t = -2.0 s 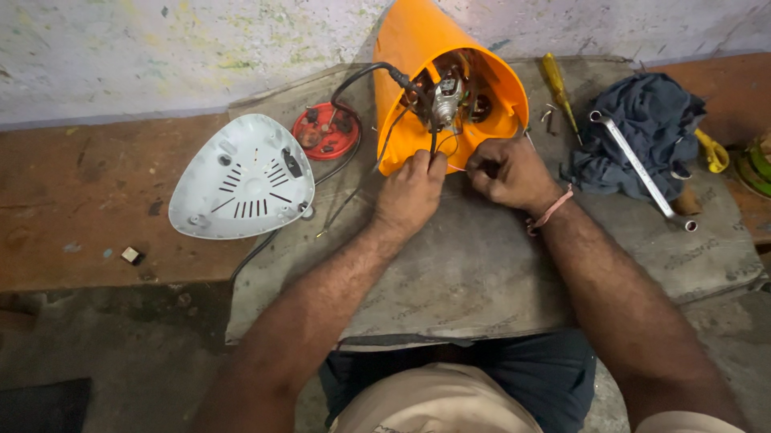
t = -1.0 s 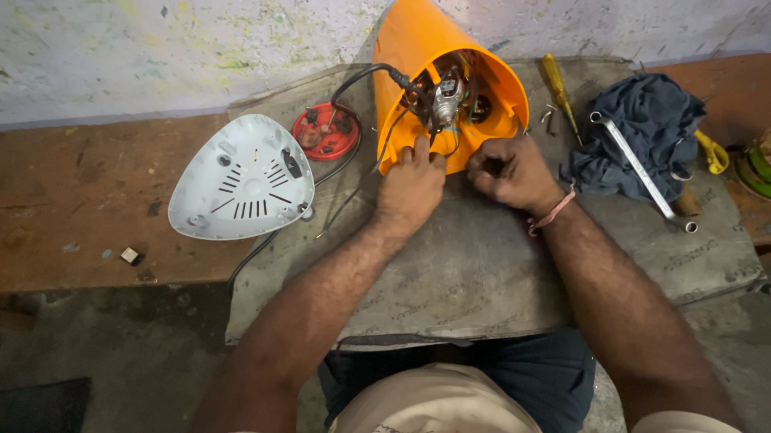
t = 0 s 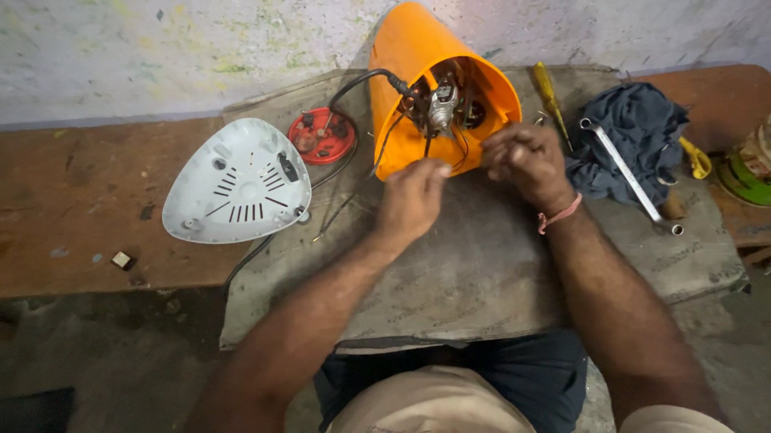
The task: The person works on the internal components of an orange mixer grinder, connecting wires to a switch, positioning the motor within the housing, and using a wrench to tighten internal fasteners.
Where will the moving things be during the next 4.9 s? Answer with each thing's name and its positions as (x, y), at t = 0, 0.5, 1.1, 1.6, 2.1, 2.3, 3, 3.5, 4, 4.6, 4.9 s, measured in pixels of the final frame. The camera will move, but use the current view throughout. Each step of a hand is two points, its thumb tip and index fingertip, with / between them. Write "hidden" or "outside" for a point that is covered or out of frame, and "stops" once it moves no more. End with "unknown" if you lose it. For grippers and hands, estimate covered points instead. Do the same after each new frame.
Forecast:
silver ring wrench: (629, 176) (636, 176) (626, 177) (628, 153) (533, 155) (529, 140) (510, 103) (519, 122) (494, 171) (511, 146) (510, 143)
left hand: (444, 169)/(445, 165) (414, 167)/(425, 155) (435, 181)/(451, 139) (432, 166)/(428, 149) (429, 168)/(430, 137) (402, 154)/(383, 122) (404, 145)/(370, 110) (479, 195)/(483, 204) (453, 183)/(441, 170) (401, 147)/(367, 103) (407, 152)/(371, 108)
right hand: (507, 156)/(491, 148) (611, 146)/(625, 149) (609, 153)/(620, 149) (607, 130)/(604, 116) (492, 166)/(476, 156) (483, 152)/(475, 149) (477, 127)/(474, 117) (551, 83)/(521, 101) (477, 185)/(475, 168) (475, 142)/(488, 139) (476, 141)/(491, 139)

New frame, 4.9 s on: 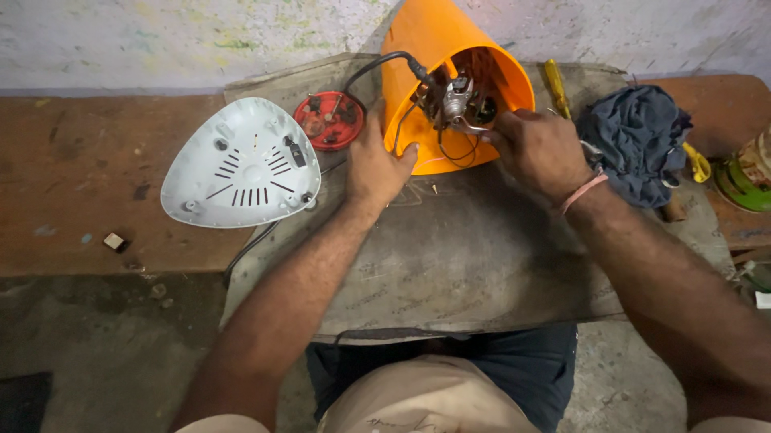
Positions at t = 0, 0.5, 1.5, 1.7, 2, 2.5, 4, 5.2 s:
silver ring wrench: (528, 138) (531, 139) (551, 90) (577, 89) (651, 126) (646, 137) stops
left hand: (415, 144)/(381, 96) (404, 139)/(380, 94) (407, 138)/(381, 89) (408, 137)/(383, 93) (410, 137)/(384, 97) (409, 138)/(384, 99) (409, 138)/(383, 100) outside/(403, 19)
right hand: (488, 136)/(502, 134) (505, 137)/(516, 132) (524, 102)/(549, 93) (576, 90)/(595, 98) (659, 116)/(658, 118) (458, 128)/(471, 122) (457, 128)/(467, 117) (525, 91)/(528, 92)

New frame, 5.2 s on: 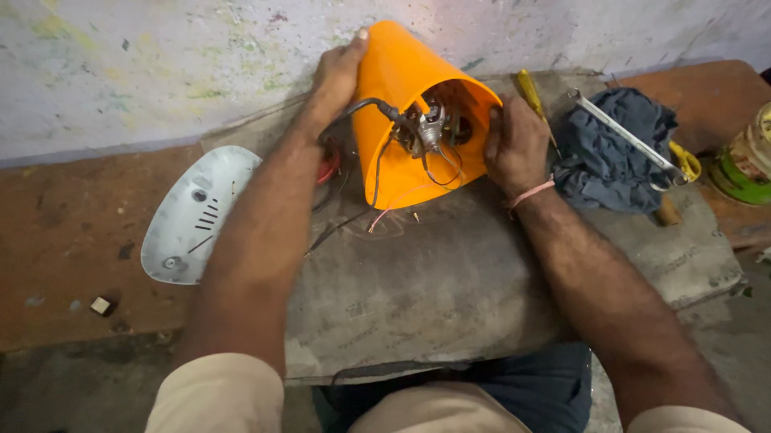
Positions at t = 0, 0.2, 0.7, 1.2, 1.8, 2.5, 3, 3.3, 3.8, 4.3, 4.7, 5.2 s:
orange mixer grinder housing: (422, 115) (409, 128) (403, 131) (402, 131) (404, 127) (404, 127) (405, 125) (402, 130) stops
left hand: (360, 33)/(371, 54) (336, 39)/(352, 64) (344, 72)/(358, 72) (347, 55)/(364, 66) (357, 54)/(371, 66) (353, 47)/(370, 58) (353, 60)/(365, 66) (355, 82)/(366, 84) (355, 92)/(365, 92) (353, 90)/(363, 91) (355, 88)/(365, 90) (354, 82)/(365, 87)

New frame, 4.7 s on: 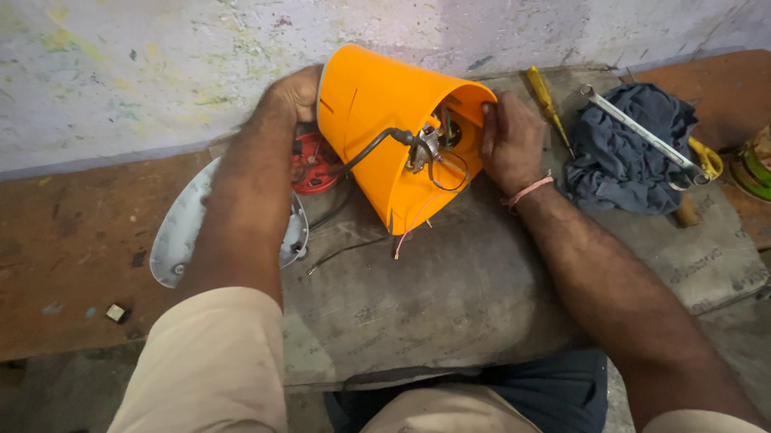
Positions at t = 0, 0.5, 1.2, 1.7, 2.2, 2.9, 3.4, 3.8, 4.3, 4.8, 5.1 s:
left hand: (355, 86)/(366, 88) (355, 81)/(366, 86) (344, 72)/(352, 80) (355, 31)/(367, 57) (354, 36)/(362, 58) (351, 37)/(359, 58) (351, 37)/(361, 60) (350, 35)/(362, 58) (353, 35)/(372, 66) stops
right hand: (485, 106)/(493, 110) (485, 103)/(491, 106) (490, 109)/(496, 105) (442, 167)/(446, 157) (442, 170)/(449, 165) (438, 167)/(451, 165) (437, 164)/(451, 164) (435, 162)/(449, 163) (461, 149)/(470, 147) (483, 121)/(499, 108) (485, 119)/(495, 108)

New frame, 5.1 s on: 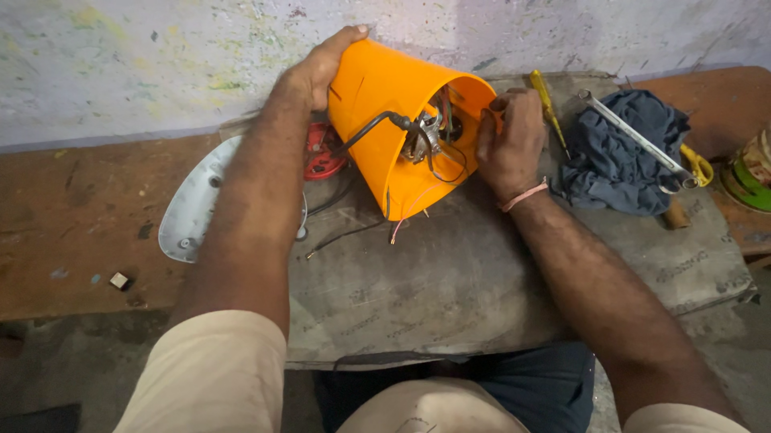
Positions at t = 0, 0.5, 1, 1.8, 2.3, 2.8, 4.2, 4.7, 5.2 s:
right hand: (487, 114)/(497, 103) (490, 114)/(495, 103) (487, 113)/(495, 102) (440, 159)/(451, 156) stops

